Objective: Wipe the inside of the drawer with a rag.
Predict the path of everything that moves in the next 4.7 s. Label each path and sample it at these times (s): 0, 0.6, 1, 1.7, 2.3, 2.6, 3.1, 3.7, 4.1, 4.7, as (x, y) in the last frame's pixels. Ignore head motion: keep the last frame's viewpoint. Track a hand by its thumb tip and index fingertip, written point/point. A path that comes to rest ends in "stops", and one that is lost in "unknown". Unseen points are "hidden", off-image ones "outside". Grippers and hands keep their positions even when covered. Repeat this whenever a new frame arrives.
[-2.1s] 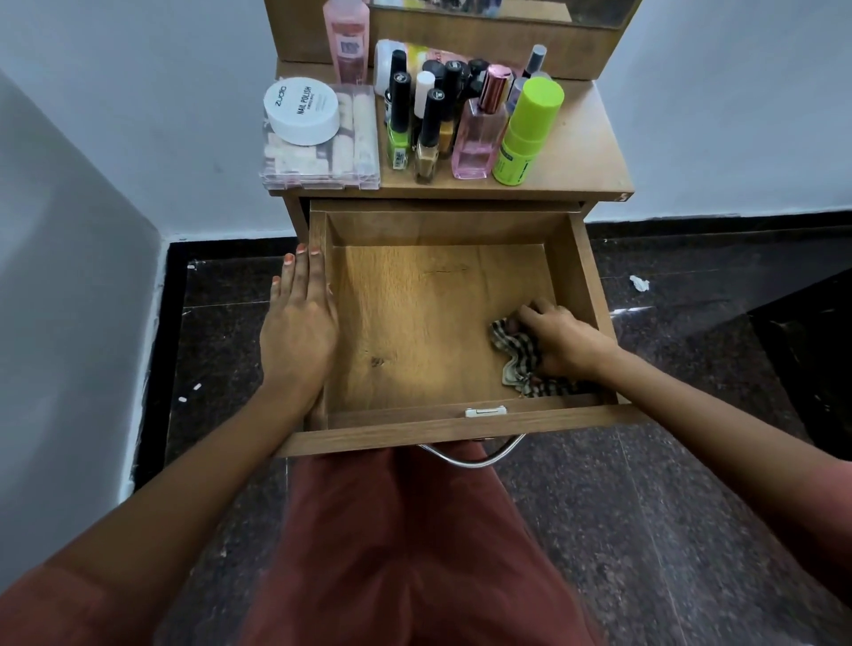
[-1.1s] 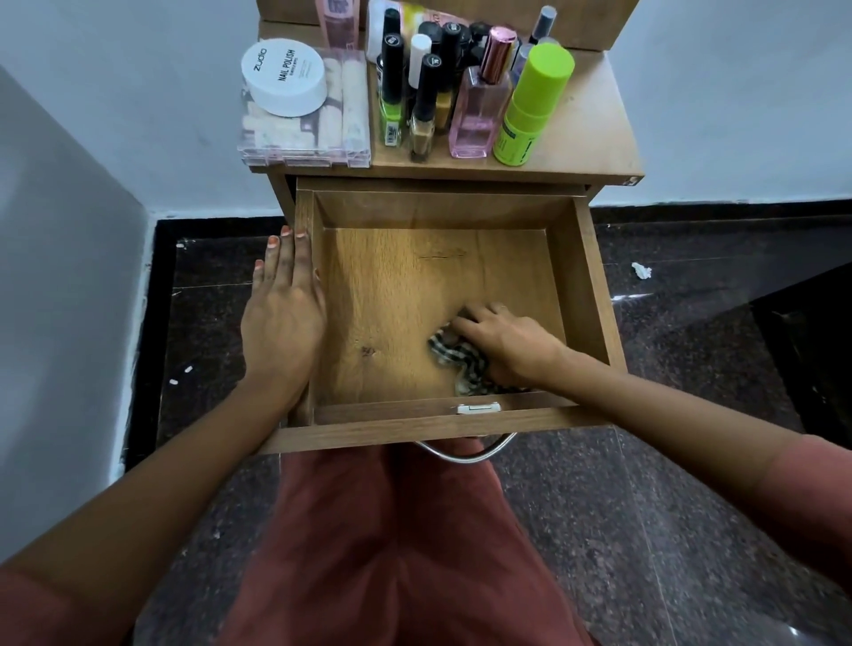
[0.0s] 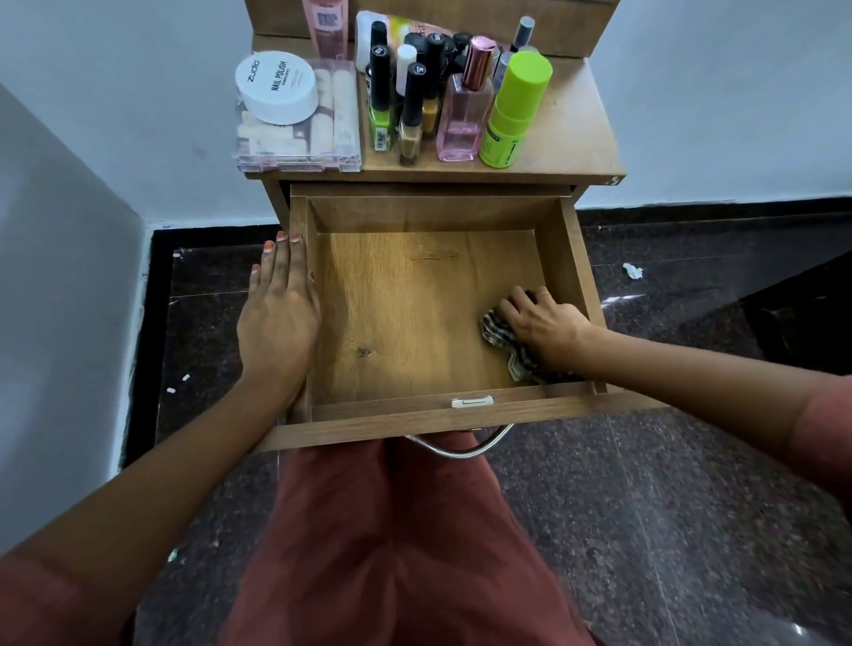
black and white checkered rag: (514, 346) (511, 341) (500, 323) (502, 320) (459, 325) (342, 373) (473, 372) (352, 393) (502, 380) (417, 382)
right hand: (532, 338)/(498, 291) (539, 338)/(521, 301) (530, 316)/(498, 269) (533, 305)/(499, 269) (476, 333)/(449, 296) (367, 368)/(332, 358) (474, 365)/(440, 370) (334, 392)/(348, 405) (474, 364)/(490, 388) (402, 381)/(403, 386)

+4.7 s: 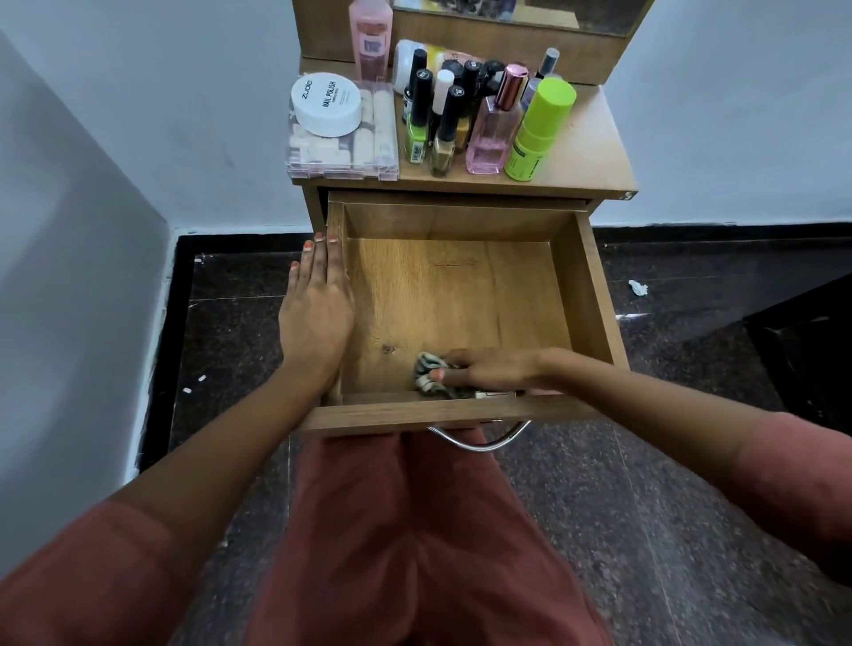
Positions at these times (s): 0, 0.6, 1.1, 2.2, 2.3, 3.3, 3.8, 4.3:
black and white checkered rag: (442, 377) (481, 372) (551, 370) (577, 260) (586, 298) (579, 258) (590, 297) (572, 237)
right hand: (429, 375)/(427, 382) (462, 368)/(463, 363) (506, 370)/(530, 383) (566, 303)/(545, 290) (574, 344)/(555, 322) (554, 300)/(544, 277) (556, 329)/(551, 309) (553, 268)/(542, 255)

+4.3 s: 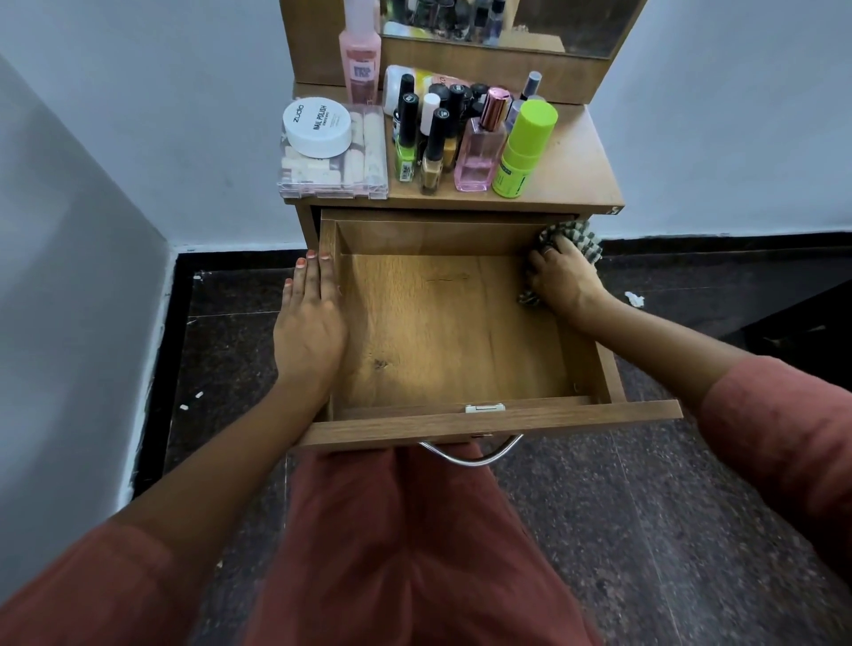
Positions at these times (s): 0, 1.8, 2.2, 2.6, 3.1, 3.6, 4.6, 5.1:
black and white checkered rag: (562, 250) (432, 232) (469, 232) (414, 238) (354, 245) (390, 262) (383, 264) (356, 247)
right hand: (544, 281)/(533, 269) (417, 251)/(449, 229) (468, 243)/(510, 223) unknown

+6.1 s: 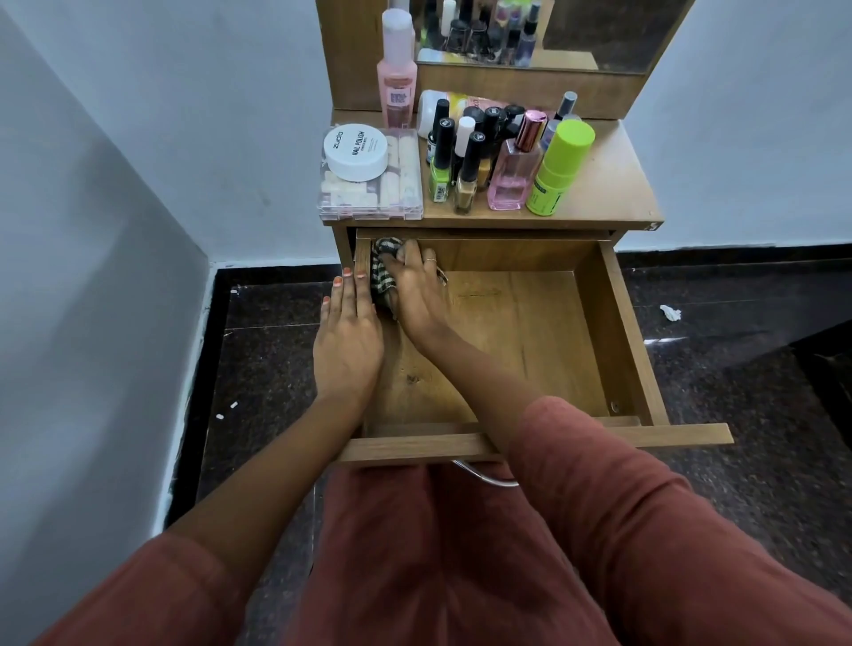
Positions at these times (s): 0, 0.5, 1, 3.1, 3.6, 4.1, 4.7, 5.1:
black and white checkered rag: (390, 270) (419, 274) (544, 277) hidden hidden (534, 273) (502, 272) (482, 247)
right hand: (399, 284)/(387, 257) (417, 281)/(401, 263) (551, 289)/(552, 259) unknown

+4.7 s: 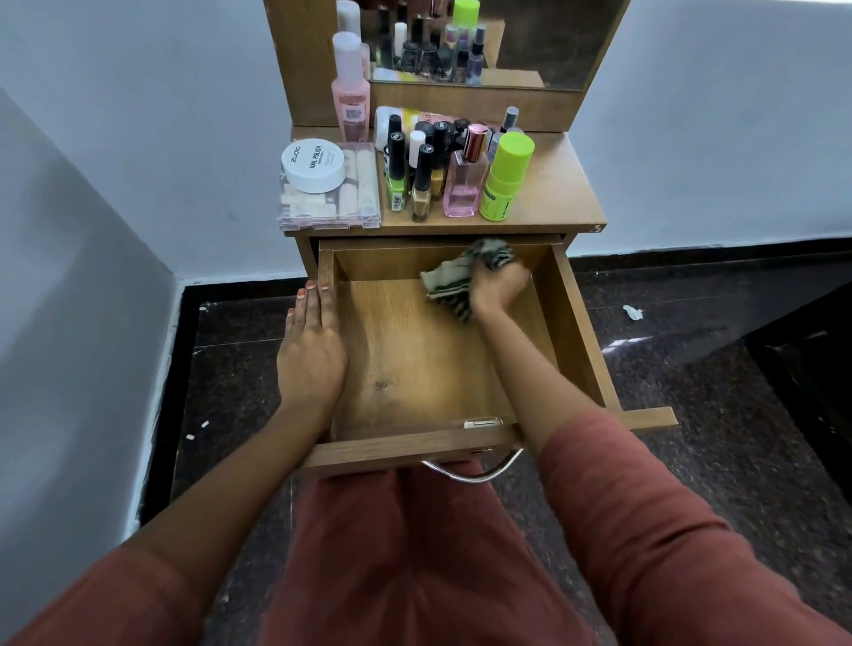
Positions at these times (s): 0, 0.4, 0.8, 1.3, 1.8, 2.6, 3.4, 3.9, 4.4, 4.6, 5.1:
black and white checkered rag: (462, 276) (441, 252) (413, 272) (468, 273) (352, 277) (357, 302) (360, 334) (363, 391) (394, 409) (416, 408) (357, 413)
right hand: (475, 259)/(498, 262) (438, 266)/(455, 243) (420, 267)/(433, 253) (481, 267)/(502, 257) (364, 294)/(356, 274) (352, 288)/(353, 265) (343, 318)/(351, 292) (345, 392)/(344, 358) (406, 404)/(378, 407) (422, 407)/(416, 421) (368, 405)/(366, 418)

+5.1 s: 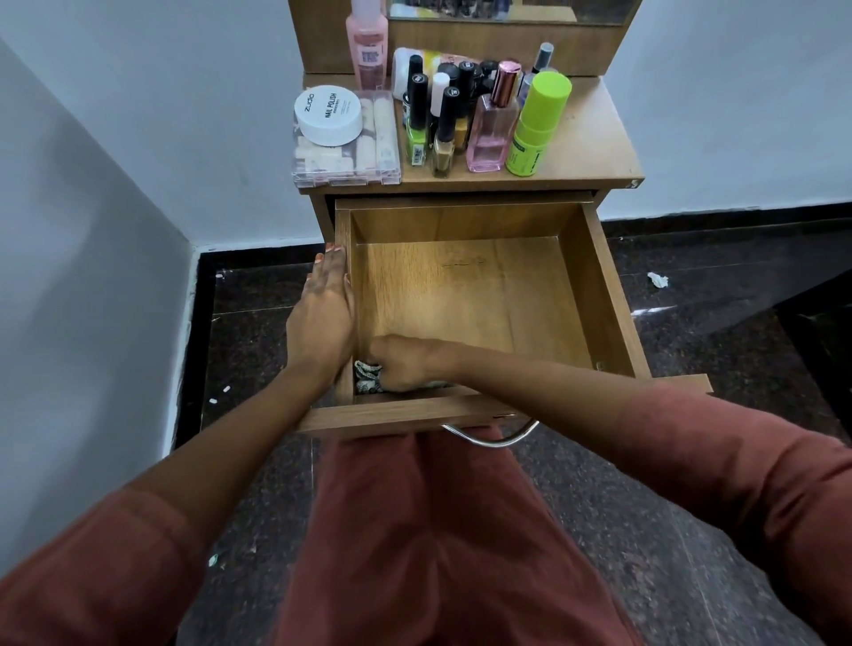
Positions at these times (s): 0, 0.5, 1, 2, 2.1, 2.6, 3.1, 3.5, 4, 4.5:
black and white checkered rag: (378, 378) (376, 375) (387, 377) (567, 363) (572, 364) (586, 365) (587, 365) (608, 366) (391, 380) (475, 375)
right hand: (389, 370)/(388, 383) (394, 370)/(372, 366) (395, 370)/(383, 381) (563, 355)/(527, 348) (554, 353)/(535, 352) (577, 355)/(568, 342) (573, 354)/(562, 339) (581, 356)/(569, 343) (391, 386)/(372, 381) (486, 368)/(463, 385)

